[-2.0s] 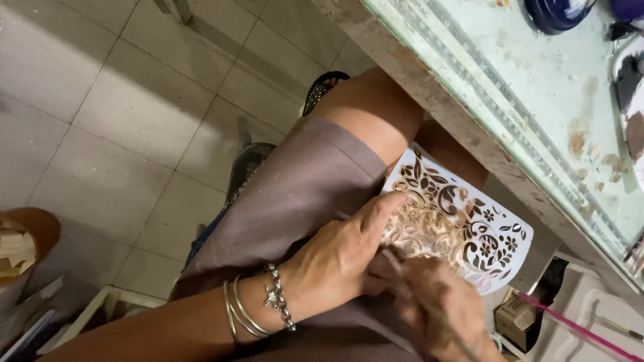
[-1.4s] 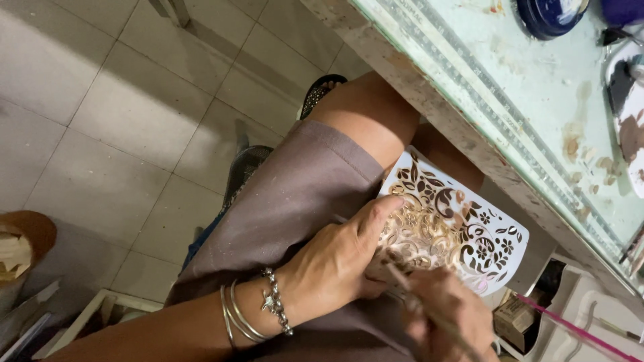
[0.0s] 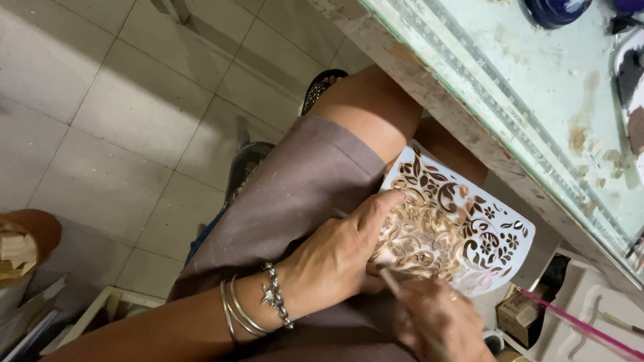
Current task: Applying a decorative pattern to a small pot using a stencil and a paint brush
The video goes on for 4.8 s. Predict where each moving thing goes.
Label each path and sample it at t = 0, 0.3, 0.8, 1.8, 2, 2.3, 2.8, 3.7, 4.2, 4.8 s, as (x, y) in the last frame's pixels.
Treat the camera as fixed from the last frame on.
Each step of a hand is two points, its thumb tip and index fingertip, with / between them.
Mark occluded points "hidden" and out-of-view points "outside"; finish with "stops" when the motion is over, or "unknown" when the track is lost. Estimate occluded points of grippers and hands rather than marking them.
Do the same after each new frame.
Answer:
white floral stencil sheet: (453, 225) (453, 226) (452, 224) (396, 233) (412, 235) (433, 235) (464, 231) (458, 226) stops
small cream-colored pot: (419, 235) (419, 236) (417, 235) (370, 234) (386, 237) (405, 237) (425, 237) stops
wooden-handled paint brush: (418, 317) (407, 318) (436, 327) outside outside outside outside (431, 321) (427, 319) (433, 321)
left hand: (383, 274)/(403, 199) (355, 251)/(403, 197) (387, 280)/(406, 196) (345, 233)/(347, 188) (362, 279)/(361, 188) (379, 283)/(380, 187) (389, 290)/(408, 196) (393, 282)/(408, 197) stops
right hand: (411, 302)/(396, 314) (384, 303)/(392, 286) (422, 310)/(419, 302) outside outside outside (440, 248)/(487, 212) (411, 310)/(418, 292) (404, 303)/(414, 290) (410, 304)/(420, 295)

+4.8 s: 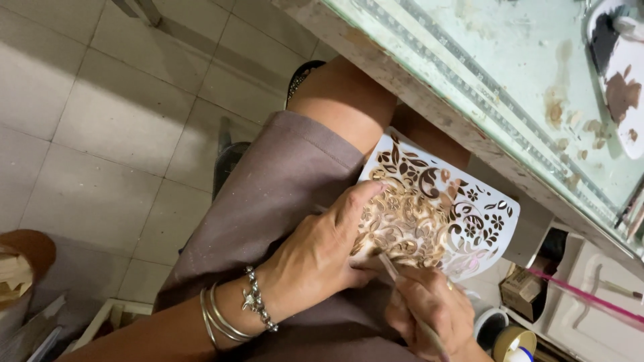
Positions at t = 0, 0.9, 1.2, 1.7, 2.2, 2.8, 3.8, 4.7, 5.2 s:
wooden-handled paint brush: (416, 308) (411, 315) (433, 318) (424, 322) (418, 323) (431, 326) (429, 325) (469, 292) (482, 303)
right hand: (393, 293)/(402, 283) (390, 304)/(402, 289) (414, 308)/(418, 297) (403, 315)/(414, 300) (399, 319)/(414, 305) (408, 311)/(421, 300) (408, 306)/(414, 291) (438, 271)/(450, 262) (448, 279)/(458, 275)

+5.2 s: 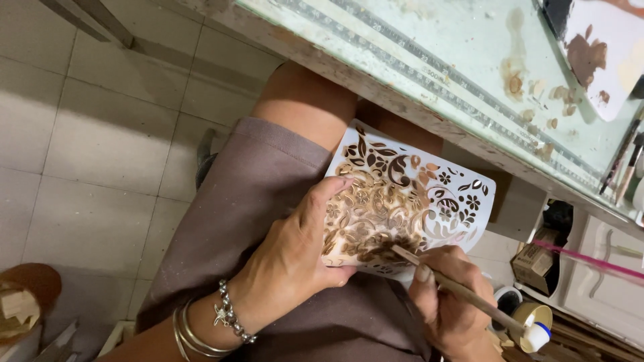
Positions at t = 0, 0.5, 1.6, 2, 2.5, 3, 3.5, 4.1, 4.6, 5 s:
wooden-handled paint brush: (456, 288) (450, 305) (429, 312) (440, 312) (441, 304) (455, 291) (496, 258) (535, 260) (472, 304) (466, 312)
right hand: (421, 267)/(431, 261) (417, 281)/(428, 271) (406, 288)/(409, 280) (417, 285)/(422, 279) (416, 278)/(424, 272) (427, 266)/(436, 260) (464, 242)/(454, 246) (487, 242)/(485, 244) (441, 275)/(447, 274) (436, 285)/(437, 282)

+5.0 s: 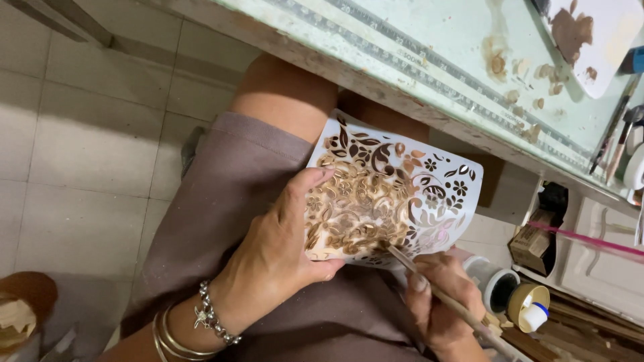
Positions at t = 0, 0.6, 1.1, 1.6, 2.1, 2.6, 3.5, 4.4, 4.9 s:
white floral stencil sheet: (392, 191) (393, 197) (377, 198) (369, 199) (367, 201) (367, 200) (383, 204) (378, 204) (382, 195)
small cream-colored pot: (356, 212) (356, 215) (343, 217) (336, 216) (336, 218) (335, 217) (352, 214) stops
wooden-handled paint brush: (452, 303) (428, 305) (393, 293) (361, 293) (354, 295) (361, 292) outside outside hidden
left hand: (343, 270)/(325, 173) (337, 272)/(325, 176) (335, 270)/(317, 178) (323, 260)/(309, 178) (310, 253)/(306, 180) (319, 263)/(307, 179) (331, 269)/(317, 169) (335, 261)/(309, 170) (329, 272)/(315, 174)
right hand: (421, 276)/(422, 273) (406, 288)/(398, 278) (362, 284)/(367, 259) (335, 276)/(340, 259) (330, 275)/(335, 259) (338, 273)/(344, 261) outside outside unknown

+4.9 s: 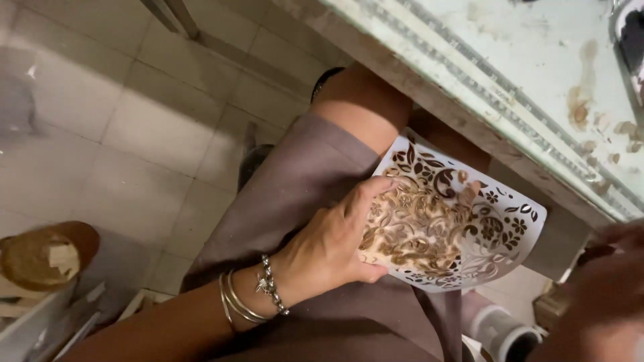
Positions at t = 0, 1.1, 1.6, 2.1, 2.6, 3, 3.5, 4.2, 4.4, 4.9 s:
white floral stencil sheet: (450, 216) (435, 214) (437, 213) (439, 214) (439, 214) (438, 214) (439, 214) (438, 216) (439, 215) (450, 214)
wooden-handled paint brush: hidden (410, 304) (414, 302) (422, 300) (409, 306) (412, 294) (443, 286) (483, 296) (507, 313) (435, 285)
left hand: (380, 278)/(390, 185) (367, 257)/(385, 186) (375, 256)/(384, 185) (368, 267)/(385, 186) (358, 252)/(386, 186) (361, 257)/(384, 186) (373, 271)/(385, 185) (372, 279)/(386, 187) stops

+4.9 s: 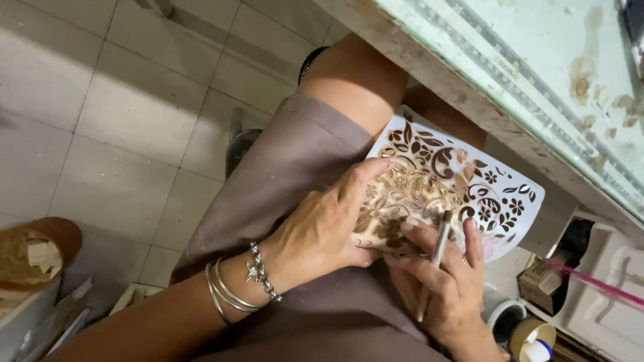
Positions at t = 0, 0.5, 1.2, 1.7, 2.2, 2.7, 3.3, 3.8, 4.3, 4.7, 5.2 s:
white floral stencil sheet: (448, 193) (458, 200) (455, 200) (476, 221) (476, 236) (473, 219) (457, 207) (458, 207) (456, 206) (457, 205) (452, 201)
small cream-colored pot: (402, 208) (407, 210) (402, 213) (427, 245) (430, 259) (427, 241) (412, 224) (411, 221) stops
wooden-handled paint brush: (434, 265) (427, 262) (425, 255) (466, 275) (469, 269) (470, 265) (519, 260) (469, 244) (468, 239) (526, 287) (475, 280)
left hand: (366, 259)/(386, 168) (367, 262)/(391, 167) (384, 257)/(328, 175) (409, 288)/(370, 195) (407, 285)/(385, 211) (406, 278)/(417, 221) (391, 267)/(399, 203) (390, 267)/(404, 202) (393, 265)/(402, 203) (394, 264)/(403, 204) (390, 262)/(397, 200)
right hand: (393, 265)/(412, 264) (392, 261)/(408, 257) (394, 262)/(409, 253) (420, 294)/(449, 277) (423, 299)/(452, 278) (425, 290)/(448, 265) (479, 257)/(475, 250) (444, 243)/(440, 233) (443, 239)/(441, 226) (494, 272)/(495, 277) (447, 265)/(451, 254)

